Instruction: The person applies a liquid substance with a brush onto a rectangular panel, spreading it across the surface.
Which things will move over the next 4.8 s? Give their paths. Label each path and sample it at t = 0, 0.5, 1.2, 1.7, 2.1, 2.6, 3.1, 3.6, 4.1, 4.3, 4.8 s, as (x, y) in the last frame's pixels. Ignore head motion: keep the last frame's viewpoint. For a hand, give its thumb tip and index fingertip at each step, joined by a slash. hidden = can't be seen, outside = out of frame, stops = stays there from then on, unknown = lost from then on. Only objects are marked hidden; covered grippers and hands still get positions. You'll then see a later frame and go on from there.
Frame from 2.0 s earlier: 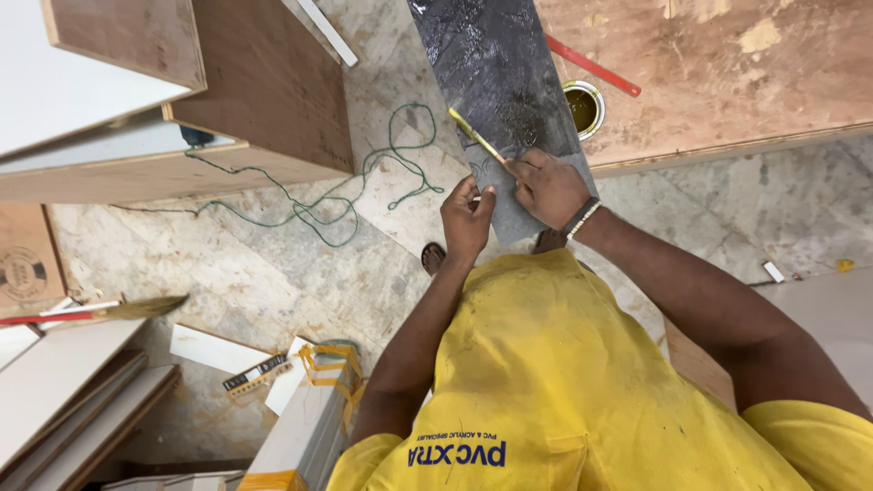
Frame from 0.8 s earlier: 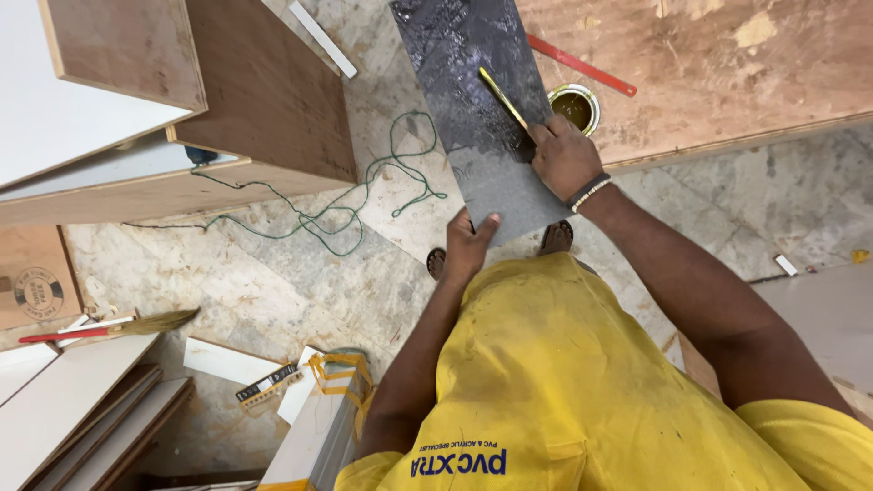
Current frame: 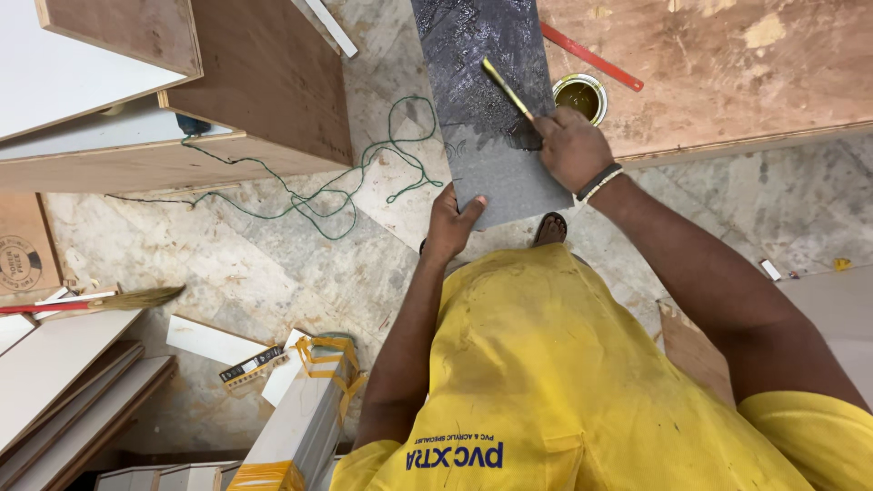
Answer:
flat wooden glue spreader stick: (511, 95) (496, 138) (626, 124) (591, 121) (614, 126) (593, 117) (653, 71) (585, 123) (597, 117) (553, 110) (521, 131)
left hand: (481, 200)/(478, 184) (479, 198)/(476, 187) (458, 190)/(456, 182) stops
right hand: (546, 141)/(534, 121) (540, 168)/(529, 153) (659, 131)/(657, 125) (610, 123)/(605, 127) (644, 153)/(626, 146) (617, 154)/(611, 143) (677, 118)/(680, 106) (606, 159)/(592, 153) (615, 156)/(599, 143) (590, 146)/(578, 135) (563, 157)/(553, 140)

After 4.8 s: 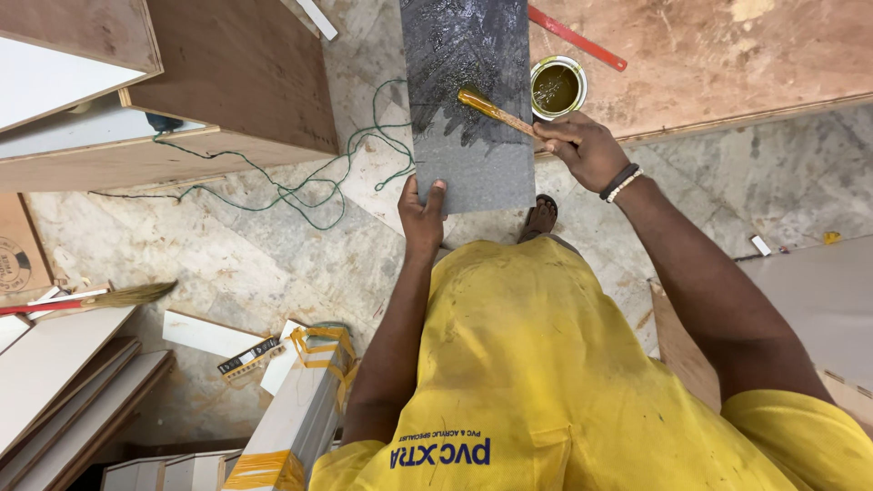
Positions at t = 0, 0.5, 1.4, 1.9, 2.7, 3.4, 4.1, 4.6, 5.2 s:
flat wooden glue spreader stick: (505, 117) (511, 119) (512, 137) (512, 129) (534, 56) (495, 82) (477, 108) (465, 116) (464, 116)
right hand: (548, 145)/(538, 127) (558, 149)/(550, 140) (553, 151)/(543, 168) (553, 146)/(554, 171) (581, 87)/(575, 73) (542, 118)/(533, 108) (519, 147)/(511, 135) (510, 149)/(502, 139) (506, 152)/(501, 143)

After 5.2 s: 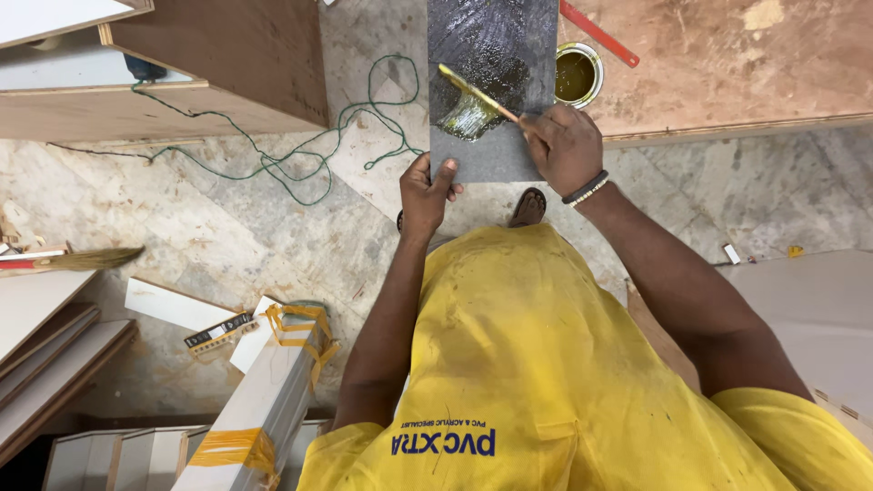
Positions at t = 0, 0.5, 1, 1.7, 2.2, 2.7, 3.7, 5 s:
dark gray rectangular laminate panel: (492, 60) (484, 64) (488, 71) (489, 70) (488, 70) (472, 68) (464, 65) (493, 67)
flat wooden glue spreader stick: (484, 98) (513, 96) (525, 153) (522, 85) (500, 149) (511, 157) (519, 78) (532, 110)
left hand: (452, 162)/(454, 162) (442, 163)/(450, 163) (419, 152)/(428, 145) (421, 146)/(434, 156) (417, 145)/(430, 154) (412, 144)/(427, 156) (419, 150)/(429, 154) (460, 158)/(476, 163)
right hand: (524, 139)/(520, 130) (556, 128)/(551, 118) (566, 185)/(562, 177) (569, 129)/(559, 110) (557, 173)/(538, 159) (556, 189)/(547, 173) (572, 112)/(562, 94) (546, 171)/(550, 147)

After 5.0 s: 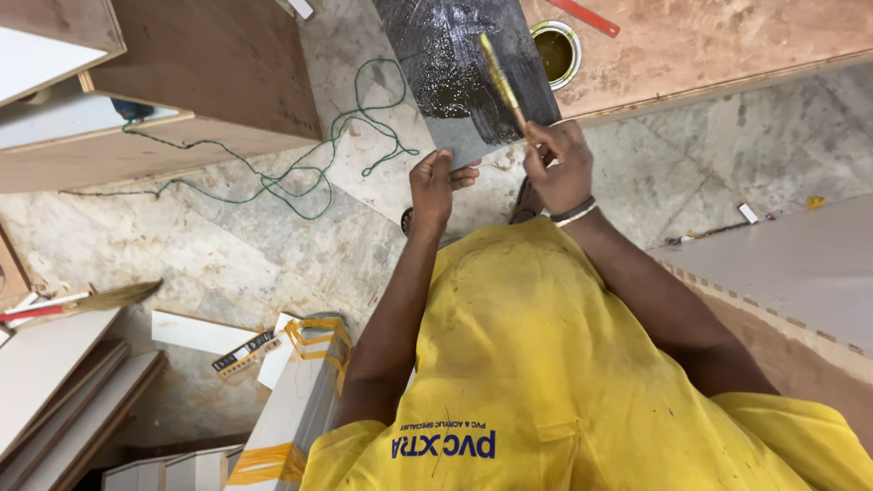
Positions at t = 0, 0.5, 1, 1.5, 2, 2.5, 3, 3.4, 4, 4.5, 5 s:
dark gray rectangular laminate panel: (464, 52) (455, 48) (454, 44) (452, 39) (455, 25) (435, 42) (462, 72) (467, 83) (469, 63) (459, 53) (445, 42)
flat wooden glue spreader stick: (507, 90) (499, 131) (553, 103) (496, 123) (533, 168) (643, 38) (572, 39) (564, 49) (568, 43) (602, 75) (524, 137)
left hand: (444, 149)/(461, 152) (444, 148)/(464, 149) (470, 152)/(478, 159) (480, 153)/(491, 157) (465, 143)/(475, 147) (484, 164)/(486, 183) (488, 204)/(474, 222) (479, 186)/(478, 186) (429, 109)/(444, 106) (418, 92)/(432, 95) (413, 89)/(426, 85)
right hand: (532, 149)/(531, 125) (531, 186)/(524, 169) (568, 160)/(568, 140) (530, 169)/(528, 148) (576, 197)/(572, 185) (626, 90)/(611, 87) (583, 88)/(565, 95) (579, 97)/(564, 104) (583, 88)/(574, 95) (622, 130)/(608, 107) (552, 181)/(547, 164)

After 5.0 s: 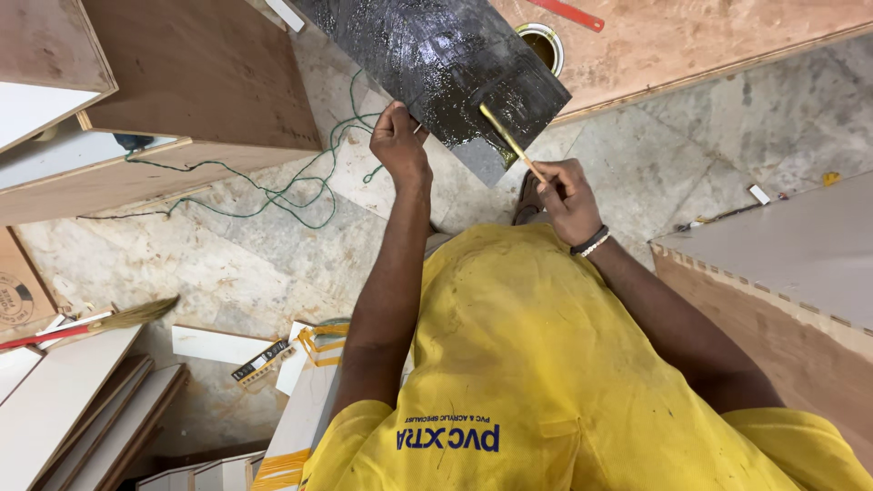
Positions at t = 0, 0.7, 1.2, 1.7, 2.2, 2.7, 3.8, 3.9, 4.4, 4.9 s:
dark gray rectangular laminate panel: (426, 55) (424, 50) (422, 58) (424, 55) (415, 57) (424, 52) (449, 71) (439, 68) (567, 63) (615, 45)
flat wooden glue spreader stick: (511, 142) (499, 186) (485, 163) (503, 162) (503, 152) (523, 122) (485, 217) (504, 216) (765, 158) (789, 138)
left hand: (398, 103)/(411, 99) (393, 105)/(404, 101) (392, 106)/(402, 98) (392, 105)/(403, 101) (386, 104)/(396, 98) (392, 100)/(402, 95) (392, 97)/(401, 95) (383, 89)/(397, 97) (491, 58)/(504, 66) (571, 78)/(576, 84)
right hand: (543, 184)/(537, 168) (539, 210)/(529, 196) (525, 189)/(512, 174) (546, 190)/(535, 180) (536, 191)/(532, 176) (550, 165)/(545, 144) (531, 224)/(514, 215) (552, 226)/(535, 216) (730, 206)/(730, 186) (773, 192)/(772, 170)

